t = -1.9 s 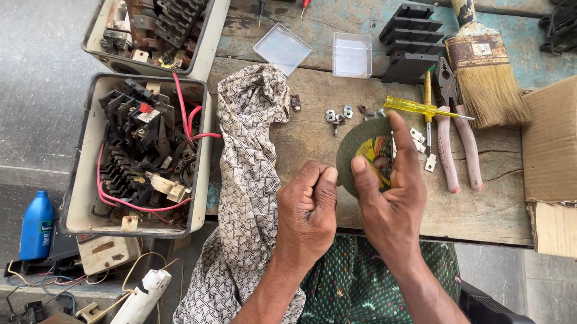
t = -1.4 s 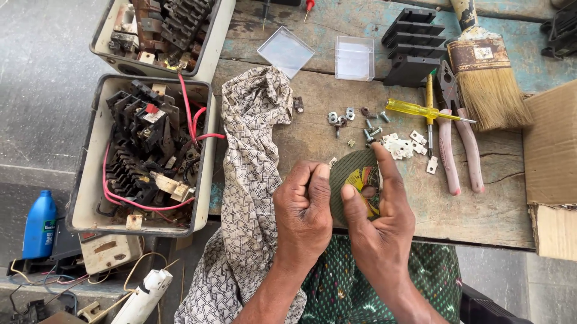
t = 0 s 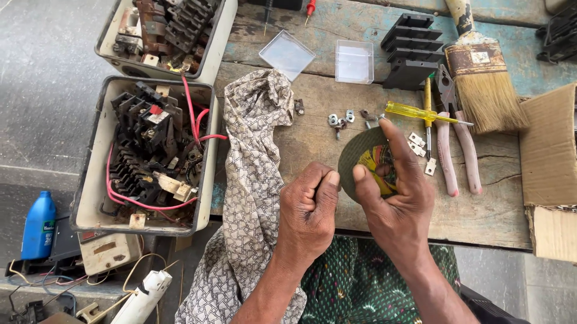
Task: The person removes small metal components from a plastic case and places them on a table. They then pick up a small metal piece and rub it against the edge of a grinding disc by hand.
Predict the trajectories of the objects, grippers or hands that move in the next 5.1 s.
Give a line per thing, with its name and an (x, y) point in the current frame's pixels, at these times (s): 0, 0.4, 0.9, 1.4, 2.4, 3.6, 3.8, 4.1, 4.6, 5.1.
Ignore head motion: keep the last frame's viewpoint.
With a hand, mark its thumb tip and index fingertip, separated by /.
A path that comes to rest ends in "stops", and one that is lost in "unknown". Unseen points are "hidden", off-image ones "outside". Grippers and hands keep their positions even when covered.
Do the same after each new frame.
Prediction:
broken green grinding disc: (370, 164) (368, 171) (366, 159) (366, 152) (365, 162) (361, 162) (365, 159) (361, 170) (364, 163) (360, 163)
left hand: (336, 174)/(339, 189) (335, 175)/(337, 190) (333, 175)/(336, 192) (331, 175)/(335, 191) (332, 177)/(334, 192) (326, 173)/(331, 188) (331, 179)/(336, 191) (322, 172)/(330, 185) stops
right hand: (356, 170)/(387, 123) (355, 172)/(389, 126) (354, 168)/(386, 122) (357, 161)/(389, 117) (350, 167)/(373, 118) (349, 165)/(377, 123) (354, 168)/(373, 121) (351, 177)/(381, 134) (353, 169)/(382, 126) (351, 164)/(384, 124)

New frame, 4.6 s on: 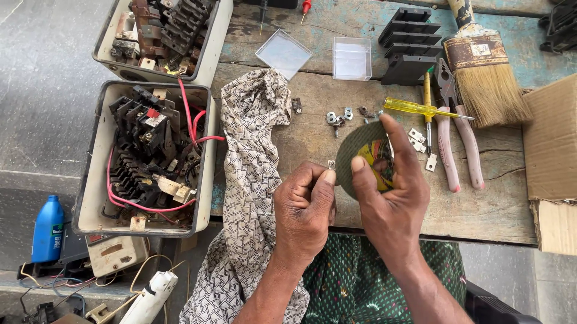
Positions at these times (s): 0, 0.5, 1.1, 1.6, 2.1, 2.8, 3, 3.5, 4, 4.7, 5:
broken green grinding disc: (365, 160) (361, 161) (352, 177) (384, 148) (374, 151) (383, 151) (375, 157) (373, 161) (374, 146) (380, 154) (375, 154)
small metal contact piece: (331, 165) (326, 163) (316, 160) (324, 163) (328, 168) (336, 166) (337, 166) (339, 169) (351, 179) stops
left hand: (329, 173)/(334, 188) (325, 172)/(330, 187) (315, 168)/(322, 186) (320, 171)/(332, 184) (327, 178)/(331, 185) (332, 171)/(336, 177) (332, 170)/(336, 179) (337, 174)/(340, 182) (349, 182)/(349, 188) (343, 180)/(343, 188) (345, 182)/(344, 191)
right hand: (354, 166)/(383, 123) (352, 161)/(385, 120) (339, 180)/(371, 140) (377, 152)/(429, 108) (373, 153)/(379, 136) (378, 152)/(396, 118) (365, 159)/(393, 114) (364, 160)/(390, 118) (363, 155)/(386, 113) (369, 159)/(391, 115) (363, 159)/(382, 114)

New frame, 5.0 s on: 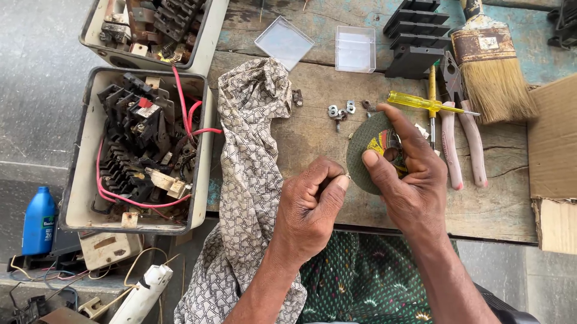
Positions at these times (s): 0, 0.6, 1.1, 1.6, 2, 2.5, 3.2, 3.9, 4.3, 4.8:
broken green grinding disc: (376, 151) (369, 143) (371, 149) (375, 152) (382, 165) (374, 161) (368, 165) (375, 162) (373, 164) (386, 157)
small metal contact piece: (348, 176) (351, 179) (353, 184) (358, 186) (344, 171) (341, 170) (335, 165) (345, 181) stops
left hand: (345, 180)/(343, 189) (347, 182)/(345, 191) (351, 188)/(345, 198) (354, 190)/(348, 198) (340, 177)/(340, 188) (336, 176)/(341, 185) (333, 173)/(334, 186) (342, 171)/(341, 186) (336, 168)/(334, 183) (336, 164)/(337, 178)
right hand: (363, 157)/(384, 109) (359, 153)/(371, 106) (358, 160)/(359, 113) (364, 164)/(364, 118) (371, 168)/(388, 121) (363, 164)/(383, 120) (361, 164)/(382, 125) (367, 163)/(390, 120) (363, 161)/(390, 122) (381, 158)/(413, 118)

